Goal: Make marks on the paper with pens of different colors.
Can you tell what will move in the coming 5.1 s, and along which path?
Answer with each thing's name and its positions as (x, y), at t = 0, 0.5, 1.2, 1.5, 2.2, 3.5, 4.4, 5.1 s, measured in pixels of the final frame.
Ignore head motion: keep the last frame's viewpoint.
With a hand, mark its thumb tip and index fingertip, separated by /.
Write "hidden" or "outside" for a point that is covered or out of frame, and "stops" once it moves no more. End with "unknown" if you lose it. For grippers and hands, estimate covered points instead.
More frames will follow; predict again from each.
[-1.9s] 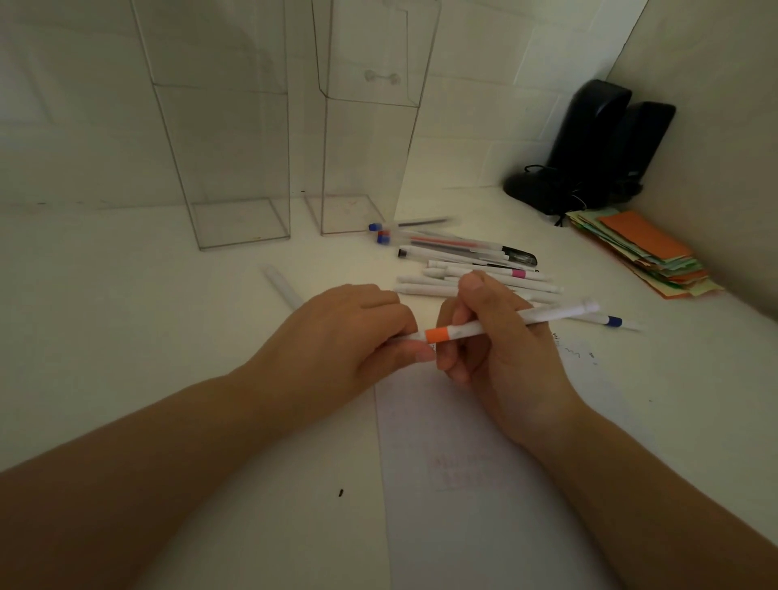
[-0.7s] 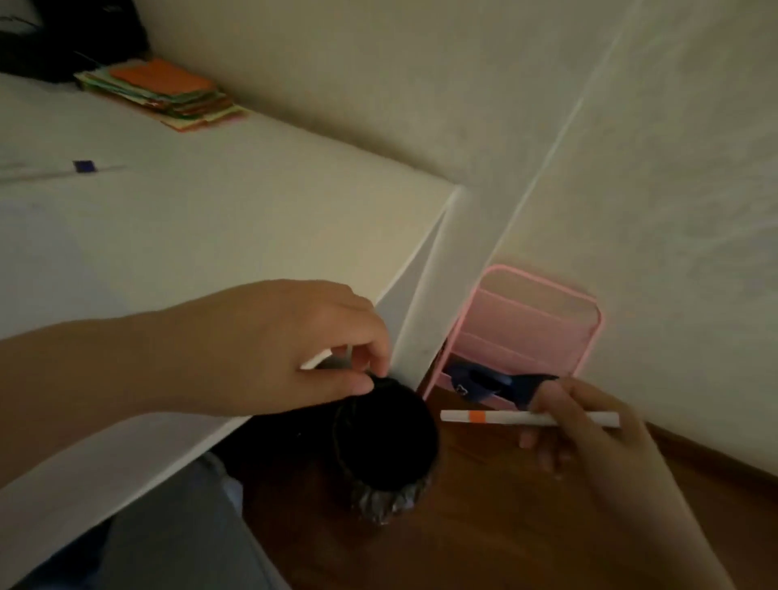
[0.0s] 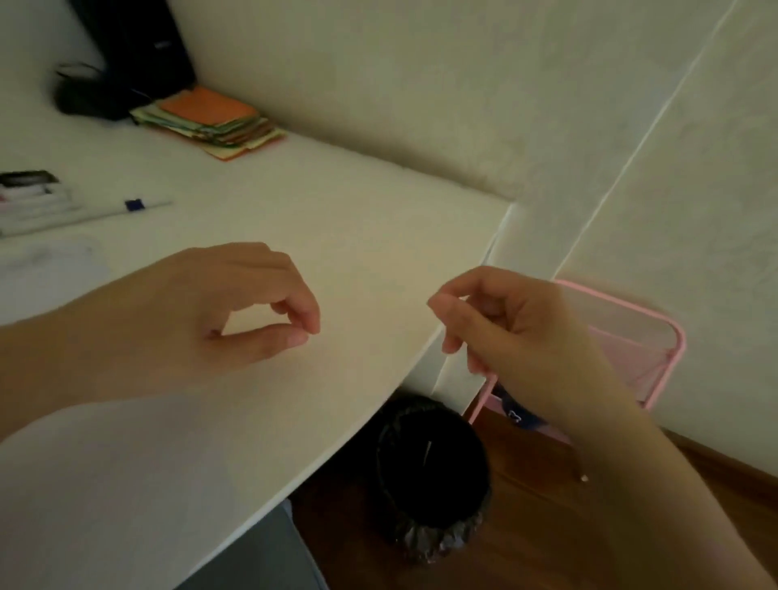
left hand: (310, 334)/(325, 336) outside outside outside outside outside outside outside
right hand: (434, 296)/(427, 309) outside outside outside outside outside outside outside

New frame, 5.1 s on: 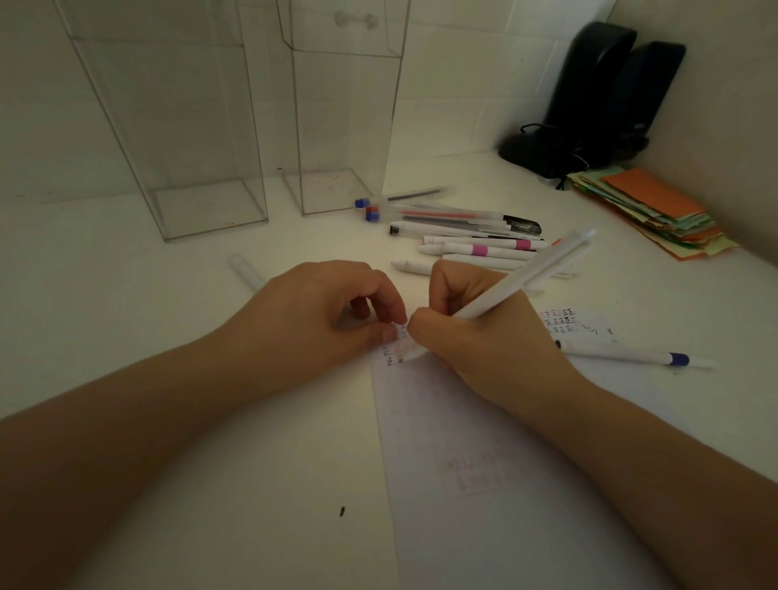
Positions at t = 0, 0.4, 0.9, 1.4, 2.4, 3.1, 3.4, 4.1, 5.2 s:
white click pen with red label: (504, 290) (495, 305) (449, 368) (414, 318) hidden (303, 250) stops
white click pen with blue label: (419, 268) (419, 268) (419, 268) (419, 268) (447, 285) (428, 283) (538, 255) (524, 293) (513, 281)
left hand: (410, 330)/(412, 322) (398, 274)/(416, 265) (461, 434)/(464, 357) (436, 373)/(428, 330) (443, 359)/(448, 265) (432, 321)/(444, 258) (399, 296)/(415, 277) (390, 325)/(404, 319) (401, 332)/(401, 325)
right hand: (409, 317)/(448, 326) (412, 276)/(410, 284) (393, 325)/(409, 318) (418, 296)/(381, 264) (449, 273)/(415, 221) (436, 272)/(405, 229) (491, 228)/(460, 241) (403, 317)/(441, 323) (414, 315)/(449, 324)

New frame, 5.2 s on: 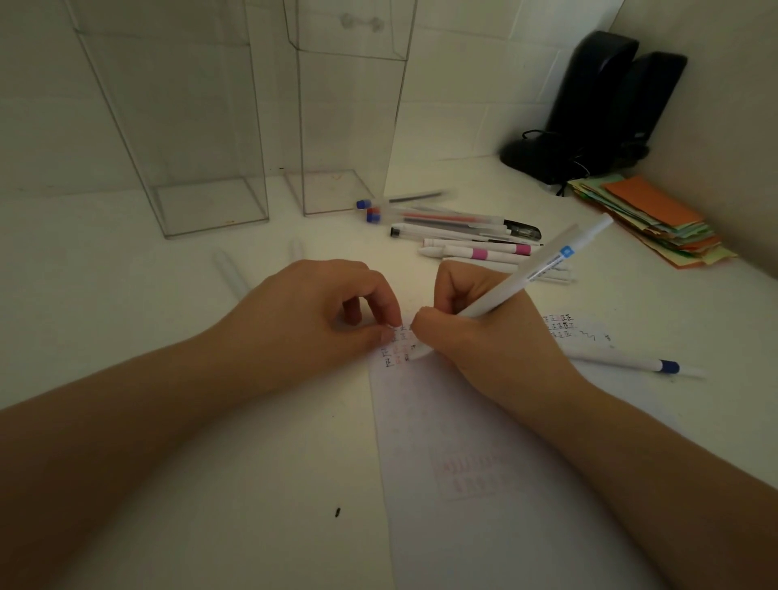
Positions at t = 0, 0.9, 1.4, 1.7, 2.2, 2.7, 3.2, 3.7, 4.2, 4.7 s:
white click pen with blue label: (513, 285) (431, 332) (357, 295) (336, 280) (300, 253) stops
white click pen with blue label: (501, 266) (501, 266) (501, 266) (501, 266) (470, 288) (443, 282) (438, 302) (524, 285) stops
left hand: (400, 333)/(400, 327) (450, 402)/(459, 358) (422, 318)/(377, 332) (386, 267)/(345, 310) (398, 328)/(408, 336) (428, 398)/(449, 336) (431, 408)/(456, 330) (390, 334)/(399, 330) (397, 337)/(411, 337) (398, 336)/(415, 324)
right hand: (413, 317)/(448, 326) (417, 307)/(434, 300) (406, 303)/(390, 269) (462, 287)/(456, 244) (471, 288)/(460, 286) (456, 251)/(429, 246) (435, 276)/(416, 231) (476, 233)/(467, 291) (422, 317)/(458, 325) (416, 318)/(457, 329)

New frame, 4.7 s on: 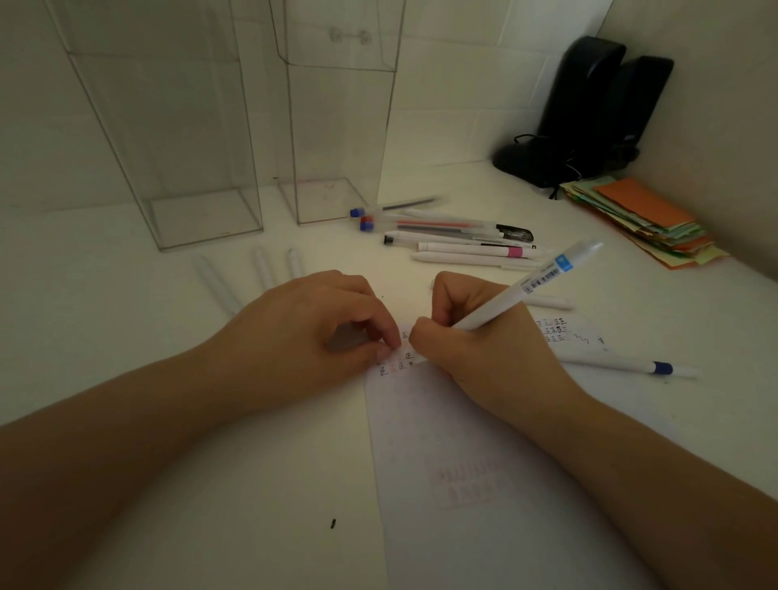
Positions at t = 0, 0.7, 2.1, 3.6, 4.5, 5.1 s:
white click pen with blue label: (511, 297) (517, 297) (350, 321) (299, 266) stops
white marker with pink band: (541, 302) (541, 302) (490, 291) (479, 289) (521, 283) (505, 303)
left hand: (392, 345)/(409, 331) (394, 342)/(407, 338) (411, 338)/(364, 332) (404, 306)/(400, 319) (430, 410)/(423, 318) (427, 406)/(412, 354)
right hand: (410, 326)/(450, 336) (412, 321)/(446, 330) (489, 286)/(483, 250) (426, 285)/(417, 306) (454, 264)/(454, 288) (426, 319)/(462, 330)

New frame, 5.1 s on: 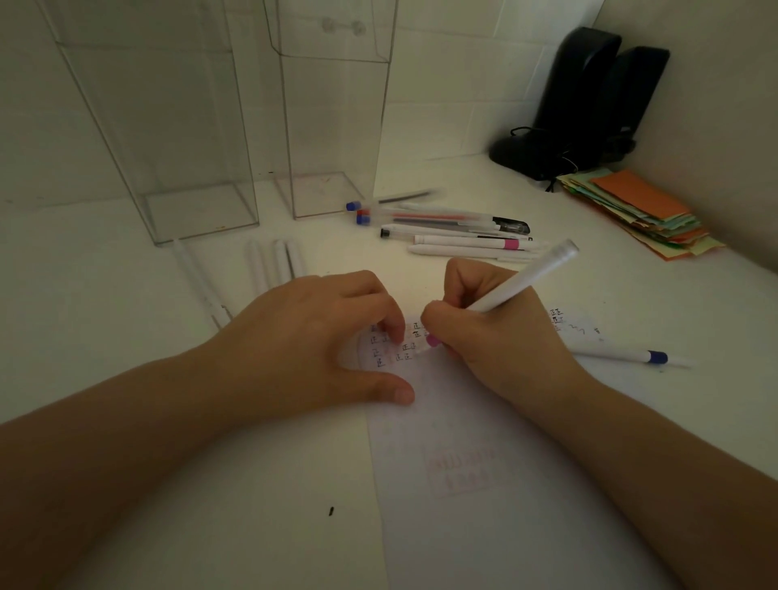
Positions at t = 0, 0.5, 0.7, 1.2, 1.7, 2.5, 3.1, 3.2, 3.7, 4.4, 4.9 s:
white marker with pink band: (501, 293) (502, 295) (501, 298) (506, 285) (481, 289) (475, 300) (466, 317) (479, 309) outside outside hidden
left hand: (424, 395)/(409, 345) (422, 400)/(408, 348) (422, 400)/(406, 347) (362, 295)/(413, 263) (374, 305)/(418, 260) (412, 310)/(383, 324) (438, 400)/(426, 362) (439, 401)/(429, 360) (663, 448)/(732, 446) outside outside
right hand: (423, 311)/(458, 321) (422, 315)/(458, 323) (419, 320)/(455, 326) (426, 280)/(454, 293) (456, 259)/(426, 292) (444, 265)/(436, 303) (415, 276)/(445, 316) (440, 275)/(469, 302) outside outside outside

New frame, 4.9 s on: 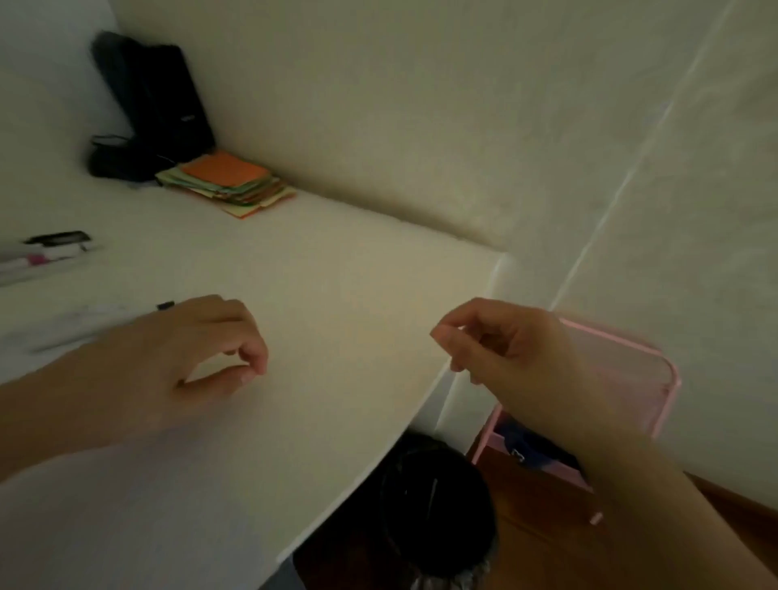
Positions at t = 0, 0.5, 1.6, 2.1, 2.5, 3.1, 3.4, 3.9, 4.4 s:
white marker with dark blue band: (109, 326) (109, 326) outside outside (5, 284) (19, 298) (24, 301) (26, 301) (23, 272)
left hand: (268, 370)/(271, 375) outside outside outside outside outside outside outside outside
right hand: (441, 330)/(435, 340) outside outside outside outside outside outside outside outside

